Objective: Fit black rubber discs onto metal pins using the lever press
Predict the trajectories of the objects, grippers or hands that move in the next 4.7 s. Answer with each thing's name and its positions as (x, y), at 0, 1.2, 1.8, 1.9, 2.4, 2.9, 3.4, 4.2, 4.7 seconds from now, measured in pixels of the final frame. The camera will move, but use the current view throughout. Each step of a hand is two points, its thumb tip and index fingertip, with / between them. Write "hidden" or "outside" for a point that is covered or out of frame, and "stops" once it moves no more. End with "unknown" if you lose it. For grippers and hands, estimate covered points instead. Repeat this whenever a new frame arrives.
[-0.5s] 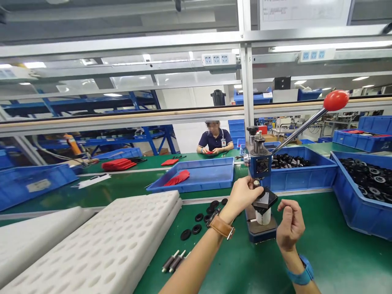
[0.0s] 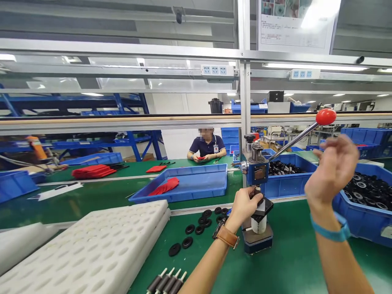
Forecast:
metal pin assembly with black discs: (256, 192) (255, 194) (257, 193) (256, 192) (255, 192) (255, 191) (256, 193) (226, 225) (225, 231)
press lever with red knob: (297, 137) (305, 187) (303, 194) (303, 195) (295, 194) (292, 197) (295, 204) (308, 140) (308, 140)
left hand: (261, 194)/(261, 199) (263, 195)/(264, 196) (263, 194)/(263, 194) (264, 194)/(263, 193) (264, 191)/(263, 193) (266, 191)/(263, 193) (263, 192)/(263, 193) (226, 221)/(224, 228) (222, 226)/(225, 227)
right hand: (329, 151)/(334, 141) (336, 198)/(336, 186) (332, 211)/(329, 200) (331, 212)/(328, 202) (328, 217)/(321, 210) (328, 223)/(321, 216) (320, 231)/(315, 226) (261, 212)/(265, 191) (232, 243)/(226, 228)

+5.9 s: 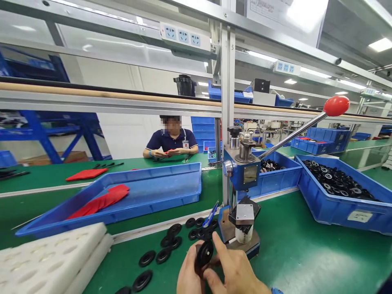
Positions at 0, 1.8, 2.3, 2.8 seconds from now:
metal pin assembly with black discs: (204, 255) (208, 261) (279, 180) hidden
left hand: (198, 244)/(202, 243) (203, 248)/(207, 247) (209, 245)/(218, 252) (181, 257)/(191, 254)
right hand: (211, 272)/(216, 233) (213, 274)/(203, 250) (285, 179)/(288, 177) unknown

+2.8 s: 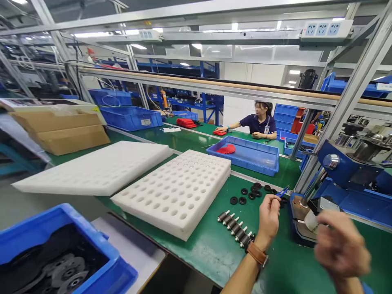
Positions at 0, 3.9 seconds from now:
metal pin with dark sleeve: (250, 243) (257, 240)
left hand: (276, 199)/(279, 203) (212, 198)/(207, 194)

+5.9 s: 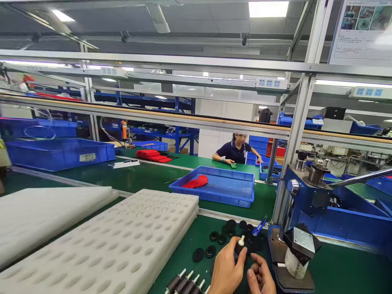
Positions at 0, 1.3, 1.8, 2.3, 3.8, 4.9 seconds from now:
metal pin with dark sleeve: (239, 247) (228, 243) (223, 241) (228, 234) (248, 254) (251, 255)
bunch of flat black discs: hidden (238, 256) (238, 256) (241, 255) (220, 265) (220, 265)
left hand: (243, 249)/(244, 246) (235, 236)/(236, 247) (227, 230)/(229, 240) (234, 230)/(234, 239) (254, 254)/(254, 258) (251, 262)/(257, 256)
right hand: (250, 267)/(251, 256) (249, 270)/(248, 259) (256, 266)/(258, 249) (239, 276)/(234, 249) (258, 251)/(252, 238) (254, 258)/(254, 243)

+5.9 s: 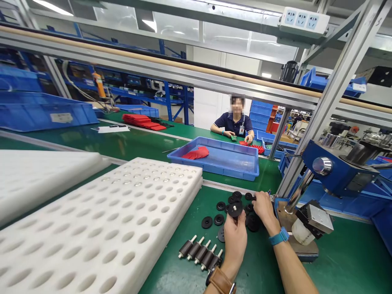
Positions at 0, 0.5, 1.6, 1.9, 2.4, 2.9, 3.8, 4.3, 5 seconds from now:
metal pin with dark sleeve: (235, 213) (256, 225) (263, 242) (264, 241) (267, 240) (265, 242) (265, 236) stops
flat black perforated disc: (235, 209) (258, 223) (264, 239) (263, 238) (267, 237) (266, 239) (268, 236) (271, 235) (271, 236)
black rubber disc with hub: hidden (278, 230) (281, 241) (273, 240) (275, 239) (274, 240) (277, 237) stops
left hand: (242, 209)/(244, 210) (262, 223)/(264, 220) (270, 243)/(274, 231) (268, 244)/(272, 230) (275, 243)/(278, 240) (271, 244)/(278, 240) (264, 240)/(268, 234) (266, 240)/(269, 238) (266, 239)/(268, 240)
right hand: (251, 197)/(254, 195) (279, 237)/(275, 224) (278, 246)/(275, 224) (279, 246)/(276, 223) (277, 249)/(275, 228) (274, 248)/(274, 230) (279, 243)/(275, 227) (279, 239)/(269, 227) (278, 239)/(267, 230)

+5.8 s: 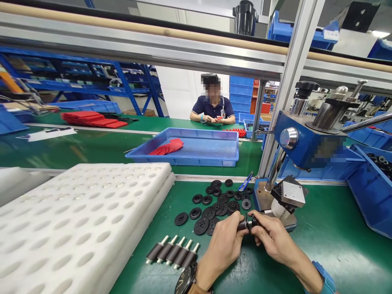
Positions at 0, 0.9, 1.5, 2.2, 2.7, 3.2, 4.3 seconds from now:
metal pin with dark sleeve: (243, 225) (243, 223) (245, 225) (244, 225) (241, 228) (240, 230) (251, 232)
flat black perforated disc: (247, 222) (244, 222) (248, 223) (247, 223) (242, 226) (241, 226) (258, 232)
black rubber disc with hub: (253, 221) (251, 223) (254, 223) (252, 223) (249, 226) (248, 226) (265, 232)
left hand: (240, 228)/(245, 227) (244, 225)/(247, 225) (240, 226)/(247, 227) (240, 226)/(247, 226) (242, 229)/(249, 226) (247, 230)/(248, 227) (253, 236)/(257, 230)
right hand: (252, 227)/(244, 218) (251, 235)/(250, 213) (252, 228)/(248, 228) (251, 228)/(242, 220) (248, 236)/(245, 217) (247, 237)/(246, 217) (272, 215)/(252, 205)

